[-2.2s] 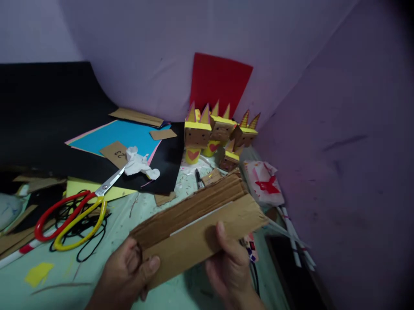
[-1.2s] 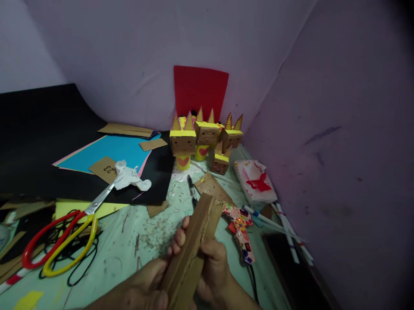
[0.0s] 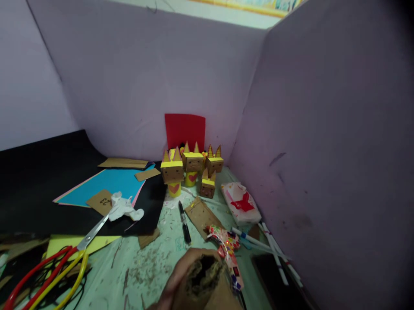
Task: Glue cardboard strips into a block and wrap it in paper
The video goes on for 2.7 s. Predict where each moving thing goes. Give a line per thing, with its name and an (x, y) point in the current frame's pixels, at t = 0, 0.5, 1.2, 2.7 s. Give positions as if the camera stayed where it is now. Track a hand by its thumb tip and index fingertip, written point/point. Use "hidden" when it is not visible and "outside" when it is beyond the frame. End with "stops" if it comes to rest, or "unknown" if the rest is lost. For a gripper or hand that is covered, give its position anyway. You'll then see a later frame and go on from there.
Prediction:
creased brown cardboard sheet with white label: (202, 282) (196, 251) (183, 268) (194, 260)
right hand: outside/(169, 285) (185, 272)/(178, 248) (168, 261)/(173, 244) (211, 264)/(191, 278)

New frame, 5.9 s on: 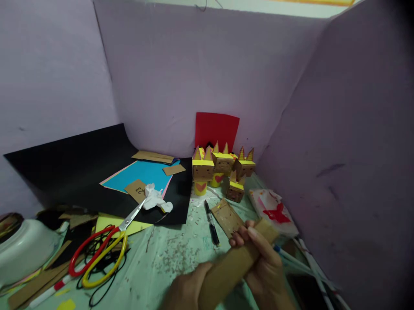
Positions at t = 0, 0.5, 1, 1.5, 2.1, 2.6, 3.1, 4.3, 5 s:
creased brown cardboard sheet with white label: (236, 263) (223, 255) (232, 274) (226, 257) (218, 261) (218, 259) (187, 229) (203, 301) outside
left hand: (210, 309)/(213, 275) (214, 309)/(215, 288) outside/(214, 292) (223, 309)/(218, 294) (222, 276)/(217, 264) (220, 283)/(212, 276) (186, 240)/(181, 247) (178, 304)/(185, 288) outside
right hand: (247, 229)/(247, 226) (209, 247)/(213, 243) (247, 231)/(249, 224) (216, 245)/(218, 236) (229, 233)/(234, 217) (250, 223)/(249, 227) outside/(224, 308) (255, 269)/(272, 252) outside

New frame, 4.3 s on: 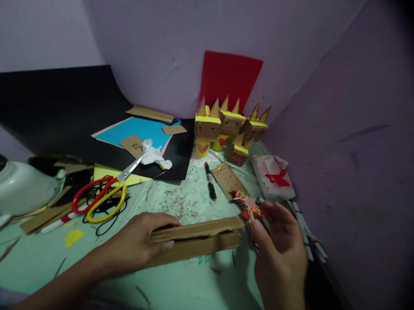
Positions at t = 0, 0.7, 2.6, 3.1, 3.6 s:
creased brown cardboard sheet with white label: (197, 239) (190, 263) hidden hidden (177, 237)
left hand: (174, 240)/(181, 230) (171, 245)/(169, 255) unknown
right hand: (251, 220)/(270, 208) (205, 280)/(199, 273) (322, 254)/(304, 241) (321, 248)/(301, 228) (312, 249)/(285, 231)

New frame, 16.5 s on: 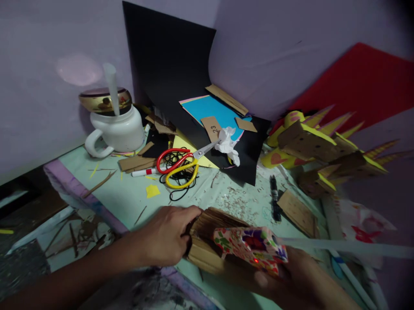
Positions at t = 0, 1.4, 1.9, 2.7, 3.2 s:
creased brown cardboard sheet with white label: (223, 250) (233, 249) stops
colorful patterned hot glue gun: hidden (295, 280) (324, 296) outside (342, 308)

